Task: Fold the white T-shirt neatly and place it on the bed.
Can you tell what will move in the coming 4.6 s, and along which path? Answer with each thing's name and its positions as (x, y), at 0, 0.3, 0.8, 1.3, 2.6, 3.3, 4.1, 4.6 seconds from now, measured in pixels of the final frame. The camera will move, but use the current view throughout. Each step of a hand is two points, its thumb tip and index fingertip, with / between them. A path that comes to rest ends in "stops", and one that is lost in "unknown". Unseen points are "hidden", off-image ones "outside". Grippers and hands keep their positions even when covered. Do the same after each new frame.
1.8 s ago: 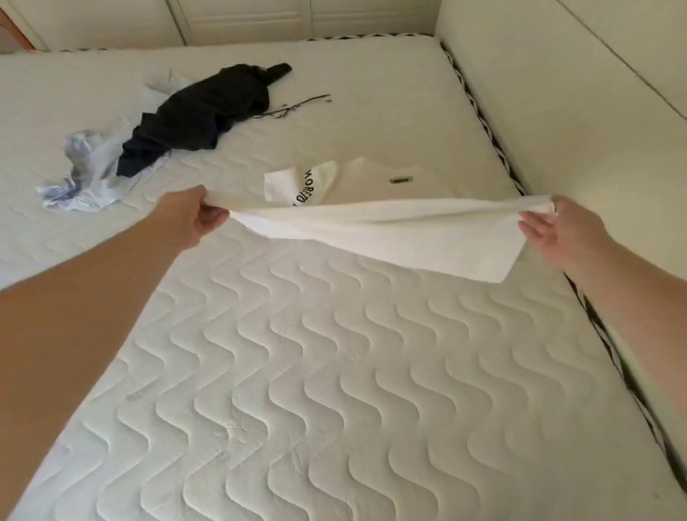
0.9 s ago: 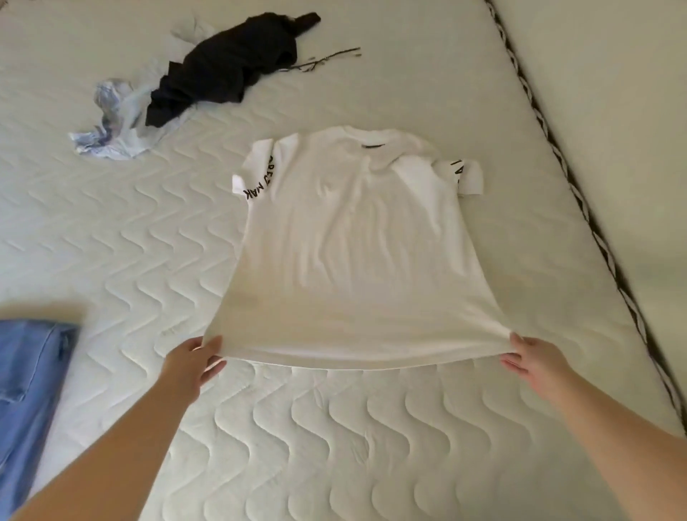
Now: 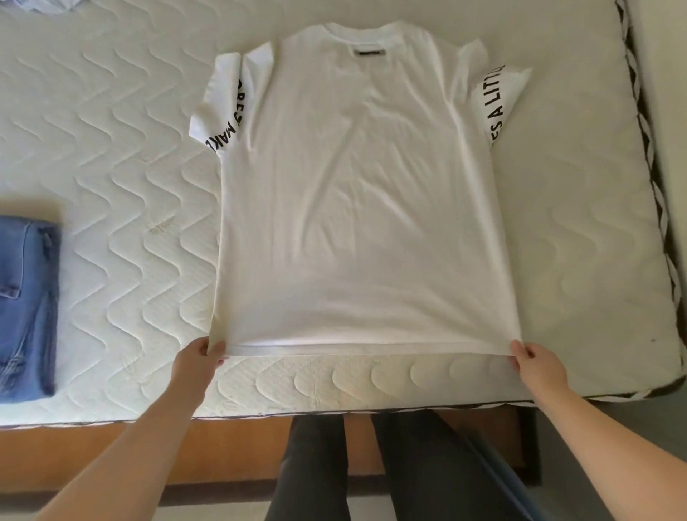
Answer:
white T-shirt with black sleeve lettering: (363, 193) (364, 209) (366, 220) (368, 230) (405, 209) (415, 200) (411, 196) (417, 195)
left hand: (222, 345)/(222, 344) (231, 370)/(226, 373) (227, 382)/(222, 384) (236, 361)/(222, 355) (447, 130)/(449, 108) stops
right hand: (515, 340)/(511, 361) (520, 359)/(521, 376) (525, 369)/(527, 380) (520, 361)/(537, 354) (497, 131)/(504, 125) (558, 128)/(579, 134) (562, 160)/(559, 164) (571, 158)/(573, 174)

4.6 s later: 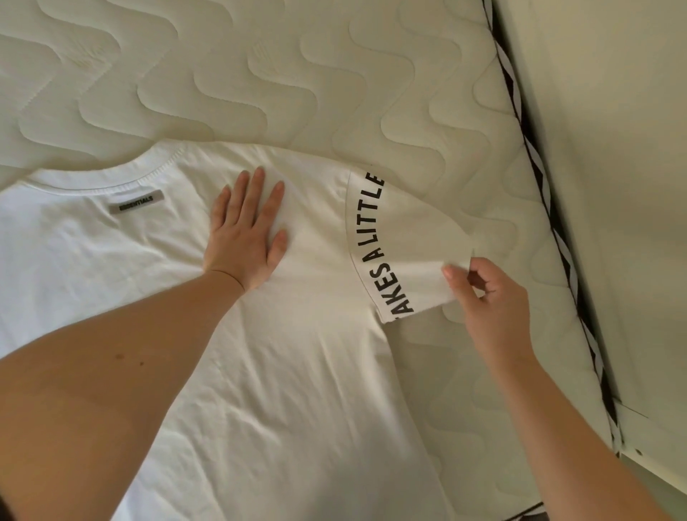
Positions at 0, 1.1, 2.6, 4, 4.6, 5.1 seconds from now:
white T-shirt with black sleeve lettering: (247, 376) (248, 375) (191, 464) (58, 470) (84, 475) (72, 481)
left hand: (283, 227)/(276, 183) (286, 232)/(277, 185) outside outside outside outside
right hand: (448, 266)/(456, 283) (403, 174)/(417, 162) (45, 311)/(44, 269) outside outside outside

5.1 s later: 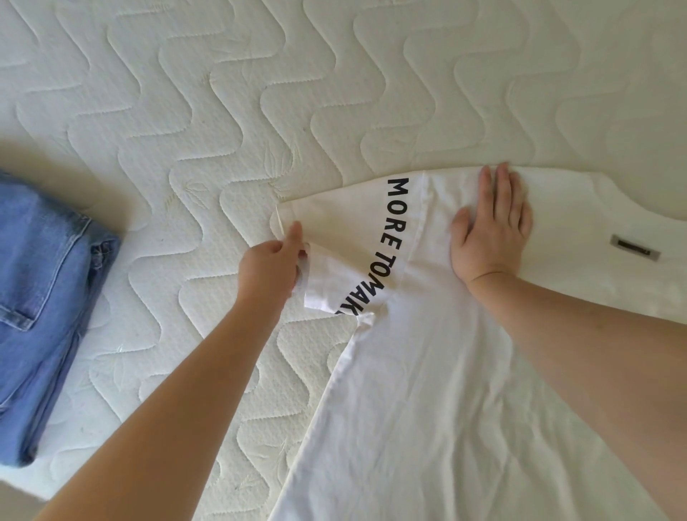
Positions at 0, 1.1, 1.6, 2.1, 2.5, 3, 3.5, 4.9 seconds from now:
white T-shirt with black sleeve lettering: (515, 446) (512, 445) (512, 457) (547, 481) (529, 469) (550, 459) (584, 471) (612, 497)
left hand: (298, 224)/(301, 266) (334, 315)/(313, 316) (366, 300)/(352, 311) (505, 369)/(518, 372) (502, 224)/(523, 209) (528, 205)/(510, 182) (518, 258)/(511, 230) outside
right hand: (469, 211)/(493, 173) (467, 210)/(490, 172) (476, 197)/(497, 167) (590, 317)/(561, 306) (580, 339)/(567, 331) (642, 334)/(627, 348) (493, 408)/(483, 420) outside

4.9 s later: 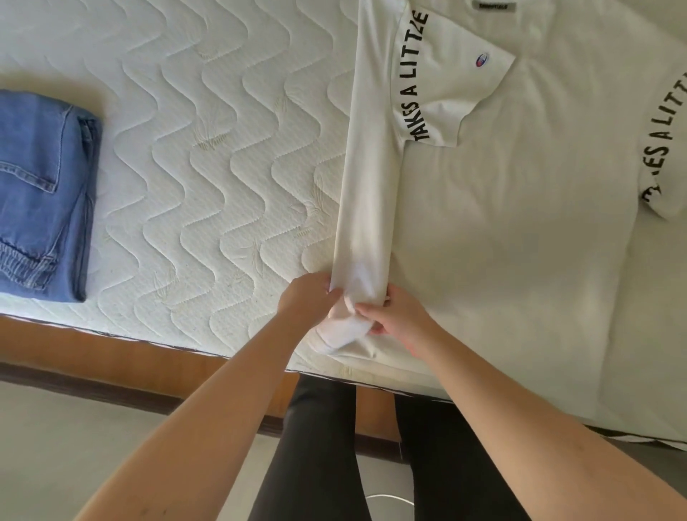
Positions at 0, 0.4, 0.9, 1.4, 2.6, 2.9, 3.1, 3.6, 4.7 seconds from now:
white T-shirt with black sleeve lettering: (499, 193) (501, 193) (498, 193) (497, 193) (500, 195) (506, 191) (506, 191) (507, 193) (475, 211)
left hand: (341, 286)/(336, 290) (344, 304)/(337, 313) (341, 352)/(333, 341) (319, 363)/(316, 367) (323, 370)/(325, 346) (344, 267)/(345, 256) (368, 182)/(374, 155) (409, 27)/(413, 0) (435, 2)/(450, 11)
right hand: (352, 305)/(360, 292) (359, 327)/(368, 315) (365, 319)/(361, 317) (382, 350)/(389, 370) (380, 338)/(396, 359) (419, 223)/(418, 229) (421, 162)/(417, 179) (445, 121)/(449, 129) (455, 121)/(459, 130)

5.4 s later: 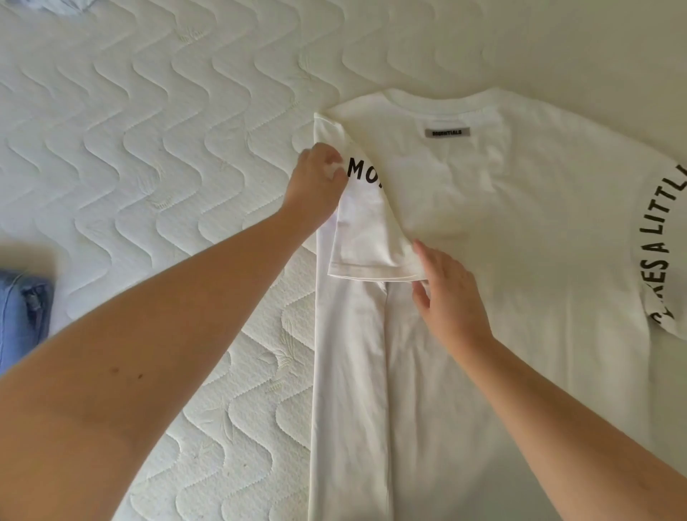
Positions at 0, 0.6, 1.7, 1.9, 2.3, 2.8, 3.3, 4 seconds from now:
white T-shirt with black sleeve lettering: (499, 322) (456, 348) (488, 333) (489, 327) (487, 322) (489, 345) (492, 340) (502, 336)
left hand: (338, 171)/(340, 166) (331, 206)/(311, 199) (329, 443)/(330, 437) (318, 483)/(324, 472) (326, 518)/(317, 517) (315, 381)/(311, 382) (344, 321)/(345, 299) (597, 269)/(608, 223)
right hand: (423, 286)/(415, 246) (397, 259)/(414, 251) (348, 501)/(353, 488) (353, 518)/(356, 503) outside (372, 401)/(389, 424) (440, 364)/(443, 372) outside

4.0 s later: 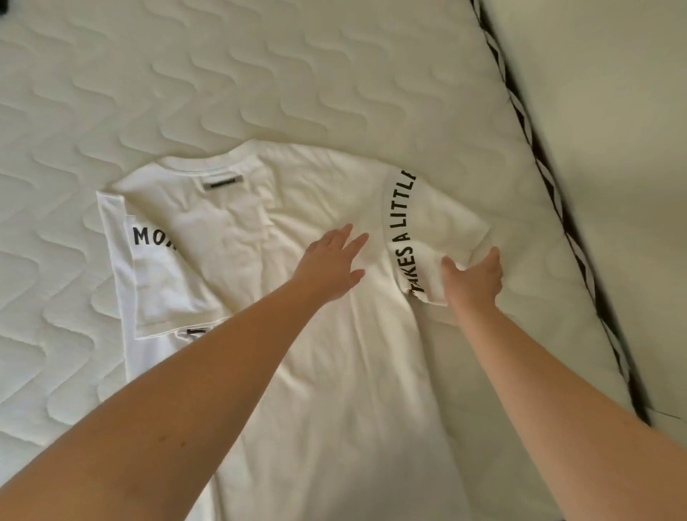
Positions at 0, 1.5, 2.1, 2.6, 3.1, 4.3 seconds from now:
white T-shirt with black sleeve lettering: (317, 344) (252, 354) (266, 351) (257, 351) (246, 352) (251, 356)
left hand: (363, 266)/(364, 227) (264, 207)/(272, 210) (306, 182)/(290, 181) (285, 202)/(273, 200) (263, 197)/(259, 177) (309, 357)/(310, 345)
right hand: (446, 257)/(493, 250) (250, 249)/(262, 231) (337, 286)/(355, 261) (328, 363)/(337, 343) (302, 329)/(315, 316) (373, 496)/(367, 475)

